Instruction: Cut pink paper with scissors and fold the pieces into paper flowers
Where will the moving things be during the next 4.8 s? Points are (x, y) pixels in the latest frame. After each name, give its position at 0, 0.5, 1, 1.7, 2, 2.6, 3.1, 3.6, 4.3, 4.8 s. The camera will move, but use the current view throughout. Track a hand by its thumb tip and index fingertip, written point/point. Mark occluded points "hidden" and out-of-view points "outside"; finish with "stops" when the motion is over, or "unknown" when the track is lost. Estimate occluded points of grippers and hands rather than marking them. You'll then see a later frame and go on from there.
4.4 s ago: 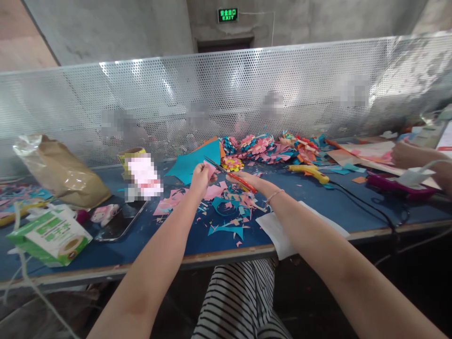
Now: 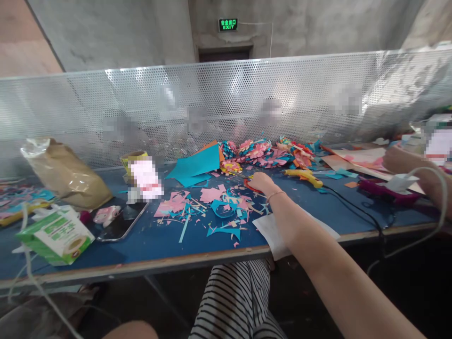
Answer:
small pink paper piece: hidden hidden (245, 335) (211, 177) (215, 178) (216, 178) stops
right hand: (247, 182)/(253, 182) (246, 182)/(253, 182) (247, 184)/(253, 180) (226, 176)/(225, 180) (225, 177)/(224, 174) (225, 179)/(225, 171) (227, 176)/(229, 171) stops

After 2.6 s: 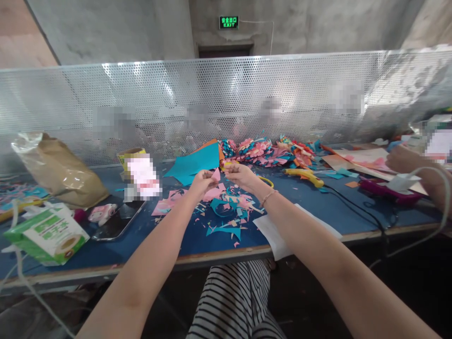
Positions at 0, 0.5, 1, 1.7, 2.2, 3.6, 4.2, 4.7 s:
right hand: (226, 177)/(226, 169) (227, 174)/(229, 169) (228, 171)/(230, 169) (227, 172)/(230, 167) (226, 172)/(231, 168) (229, 179)/(229, 170) (230, 179)/(228, 174) (223, 181)/(223, 181)

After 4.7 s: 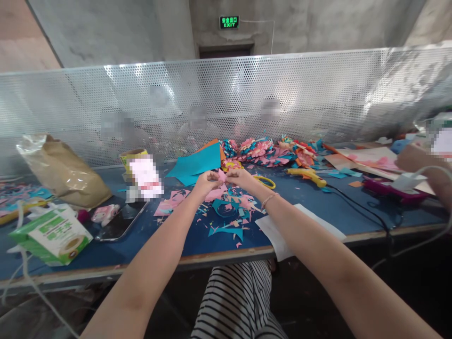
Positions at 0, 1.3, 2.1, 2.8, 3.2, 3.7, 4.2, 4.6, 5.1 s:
left hand: (225, 182)/(218, 178) (224, 179)/(222, 174) (217, 175)/(218, 175) (225, 177)/(219, 174) (223, 176)/(217, 174) (223, 177)/(215, 174) (224, 177)/(218, 175) (223, 175)/(220, 176) (221, 173)/(219, 175)
right hand: (225, 181)/(225, 181) (225, 179)/(226, 176) (228, 172)/(224, 175) stops

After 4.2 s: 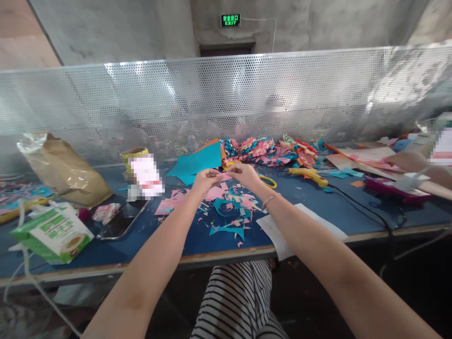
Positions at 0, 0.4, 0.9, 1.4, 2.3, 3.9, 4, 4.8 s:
scissors with red and yellow handles: (265, 179) (265, 179) (265, 179) (265, 179) (265, 179) (252, 179) (252, 180) (231, 175)
small pink paper piece: (223, 176) (224, 176) (224, 176) (224, 176) (225, 176) (214, 174) (214, 174) (211, 166)
left hand: (225, 176)/(219, 174) (224, 174)/(221, 175) (222, 172)/(220, 174) (222, 173)/(220, 175) (227, 177)/(225, 178) (217, 175)/(211, 174) (217, 174)/(211, 174) (215, 165)/(208, 172)
right hand: (228, 173)/(227, 174) (228, 173)/(227, 173) (228, 172)/(227, 173) (228, 173)/(227, 173) (227, 175)/(227, 179) (257, 185)/(258, 183) (256, 186)/(258, 184) (227, 178)/(229, 183)

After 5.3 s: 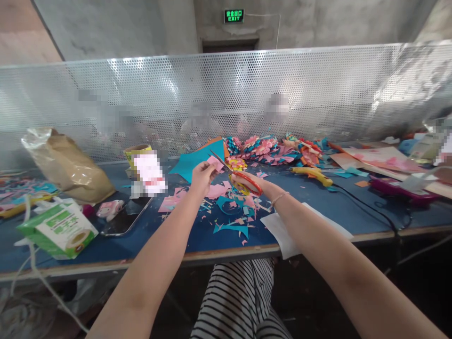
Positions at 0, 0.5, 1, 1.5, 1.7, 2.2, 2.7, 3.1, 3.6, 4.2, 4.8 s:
scissors with red and yellow handles: (234, 172) (232, 173) (232, 172) (254, 179) (268, 178) (268, 178) (254, 177) (239, 172) (235, 175) (233, 174) (238, 170)
small pink paper piece: (215, 164) (214, 164) (214, 164) (217, 169) (223, 172) (222, 170) (218, 168) (212, 161) stops
left hand: (219, 162)/(211, 169) (218, 162)/(209, 169) (218, 162)/(210, 168) (221, 169)/(217, 168) (225, 172)/(219, 170) (223, 170)/(219, 168) (225, 171)/(217, 170) (217, 163)/(212, 164) stops
right hand: (230, 175)/(234, 185) (229, 177)/(237, 185) (227, 177)/(235, 182) (250, 179)/(257, 171) (235, 170)/(234, 173) (241, 176)/(236, 176) (250, 177)/(257, 179) (233, 172)/(232, 176) (227, 178)/(233, 182) (228, 178)/(237, 185) (235, 176)/(241, 177)

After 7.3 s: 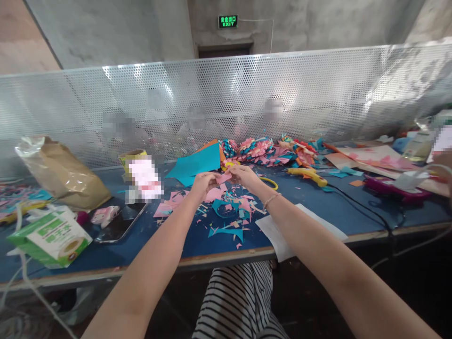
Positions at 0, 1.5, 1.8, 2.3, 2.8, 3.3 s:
left hand: (216, 178)/(220, 177) (223, 176)/(219, 176) (223, 177)/(219, 177) (226, 180)/(224, 183) (222, 180)/(216, 182) (222, 172)/(220, 175)

